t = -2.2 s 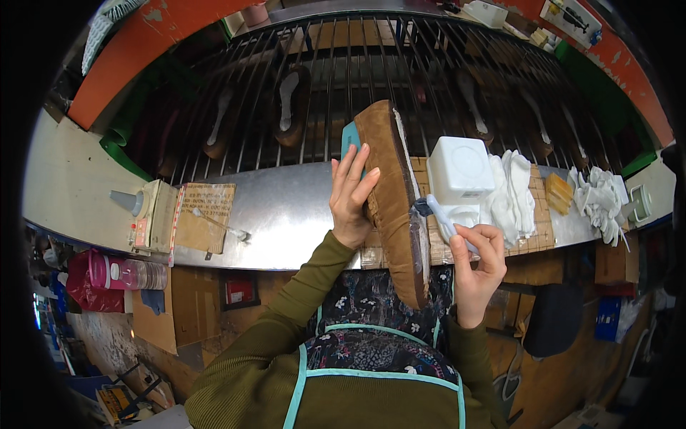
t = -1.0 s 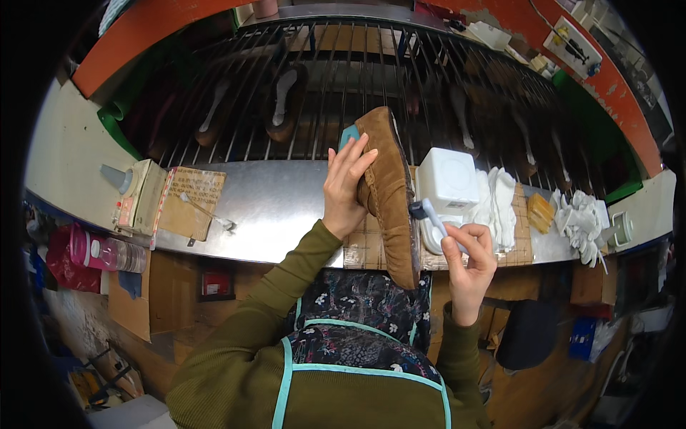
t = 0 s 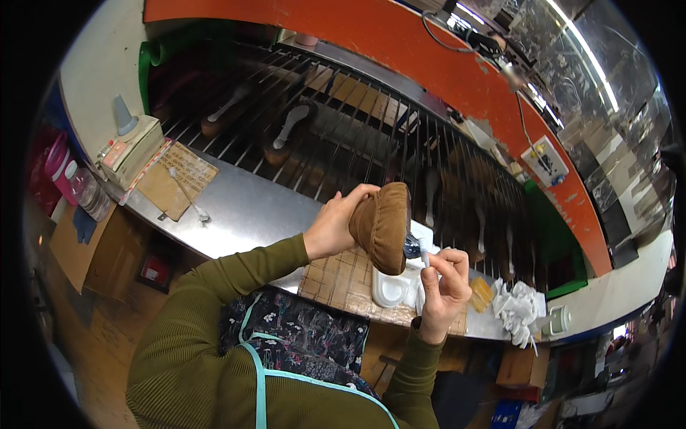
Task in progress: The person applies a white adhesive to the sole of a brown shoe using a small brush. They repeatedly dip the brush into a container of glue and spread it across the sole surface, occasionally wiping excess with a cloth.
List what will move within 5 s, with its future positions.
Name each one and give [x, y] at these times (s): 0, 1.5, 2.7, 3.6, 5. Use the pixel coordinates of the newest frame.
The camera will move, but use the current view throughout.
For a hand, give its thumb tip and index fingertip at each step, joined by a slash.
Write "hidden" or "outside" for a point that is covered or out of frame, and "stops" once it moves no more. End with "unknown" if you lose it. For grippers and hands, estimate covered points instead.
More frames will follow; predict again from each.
brown suede shoe on a teal last: [383, 225] [326, 250] [366, 257] [358, 255] [346, 269]
small light-blue glue brush: [424, 251] [403, 301] [394, 263] [404, 222] [376, 282]
left hand: [373, 236]/[377, 191] [284, 229]/[322, 226] [352, 249]/[365, 237] [346, 257]/[358, 236] [338, 242]/[352, 246]
right hand: [418, 266]/[425, 253] [413, 311]/[415, 310] [401, 279]/[408, 271] [412, 238]/[419, 231] [383, 295]/[386, 289]

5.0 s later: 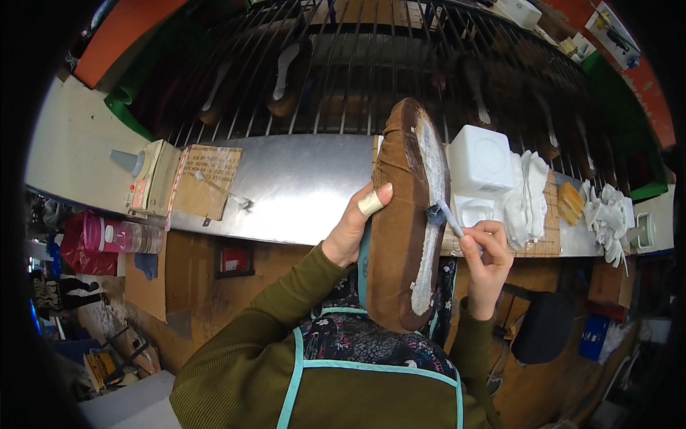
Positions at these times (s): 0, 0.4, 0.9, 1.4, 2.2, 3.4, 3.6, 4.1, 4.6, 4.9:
brown suede shoe on a teal last: [408, 214] [398, 216] [396, 211] [384, 200] [378, 198] [392, 189] [392, 188] [365, 220] [367, 277] [374, 285]
small light-blue glue brush: [450, 220] [441, 194] [438, 212] [434, 234] [423, 191] [443, 244] [447, 234] [409, 230] [357, 258] [398, 265]
left hand: [387, 186]/[411, 181] [386, 197]/[401, 178] [380, 185]/[399, 176] [363, 181]/[378, 164] [362, 184]/[372, 159] [377, 135]/[398, 141] [383, 128]/[405, 141] [379, 192]/[405, 194] [366, 246]/[410, 294] [369, 253]/[410, 309]
right hand: [461, 235]/[464, 226] [455, 214]/[461, 203] [452, 225]/[459, 214] [444, 250]/[446, 241] [438, 211]/[443, 199] [453, 255]/[458, 243] [459, 244]/[464, 230] [418, 230]/[415, 211] [364, 247]/[348, 230] [410, 246]/[397, 232]

